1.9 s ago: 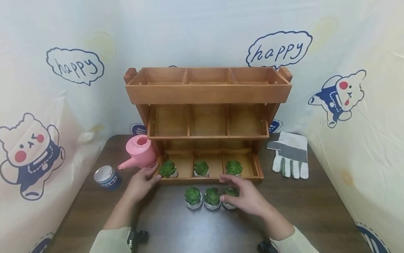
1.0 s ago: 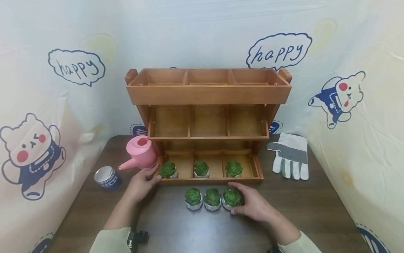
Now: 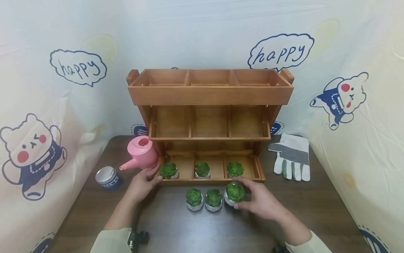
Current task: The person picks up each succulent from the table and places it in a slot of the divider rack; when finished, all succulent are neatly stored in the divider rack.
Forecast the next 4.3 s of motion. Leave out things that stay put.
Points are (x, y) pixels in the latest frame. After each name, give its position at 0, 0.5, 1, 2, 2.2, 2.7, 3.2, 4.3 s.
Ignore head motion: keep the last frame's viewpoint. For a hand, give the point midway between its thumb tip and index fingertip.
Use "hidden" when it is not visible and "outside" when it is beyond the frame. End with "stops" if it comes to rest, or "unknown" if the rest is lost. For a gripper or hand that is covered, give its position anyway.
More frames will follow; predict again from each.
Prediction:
small succulent in white pot: (235, 194) (236, 185) (237, 175) (238, 154) (238, 149) (239, 139) (244, 127) (241, 129)
right hand: (228, 192) (230, 183) (230, 174) (231, 153) (232, 148) (233, 138) (239, 126) (241, 127)

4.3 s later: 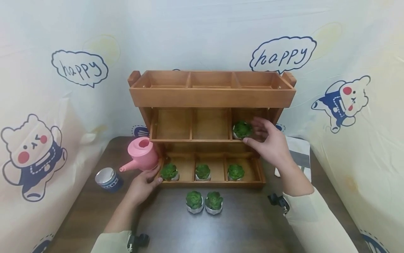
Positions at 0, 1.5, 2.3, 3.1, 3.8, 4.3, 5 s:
small succulent in white pot: (213, 202) (213, 202) (213, 202) (214, 202) (214, 196) (212, 182) (211, 160)
right hand: (243, 130) (226, 168) (211, 198) (207, 204) (206, 197) (205, 184) (204, 162)

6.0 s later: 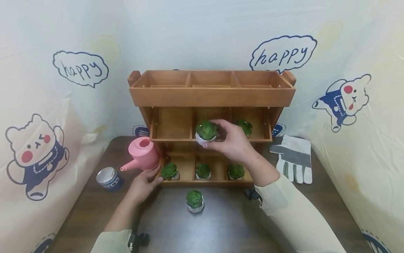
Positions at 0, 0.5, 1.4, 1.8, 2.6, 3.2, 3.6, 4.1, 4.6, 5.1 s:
right hand: (200, 134) (198, 127) (198, 130) (201, 131) (207, 140) (203, 157) (198, 170) (192, 185) (188, 196) (187, 200)

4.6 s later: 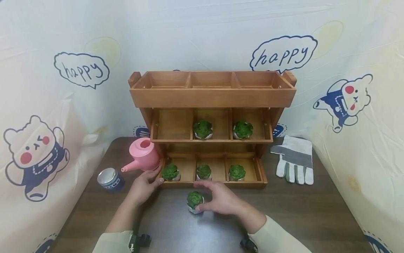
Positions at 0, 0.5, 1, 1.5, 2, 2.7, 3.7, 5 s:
small succulent in white pot: (195, 202) (195, 201) (195, 202) (195, 201) (193, 198) (189, 186) (179, 166) (165, 138)
right hand: (189, 197) (187, 201) (190, 203) (189, 203) (186, 200) (182, 187) (173, 167) (160, 139)

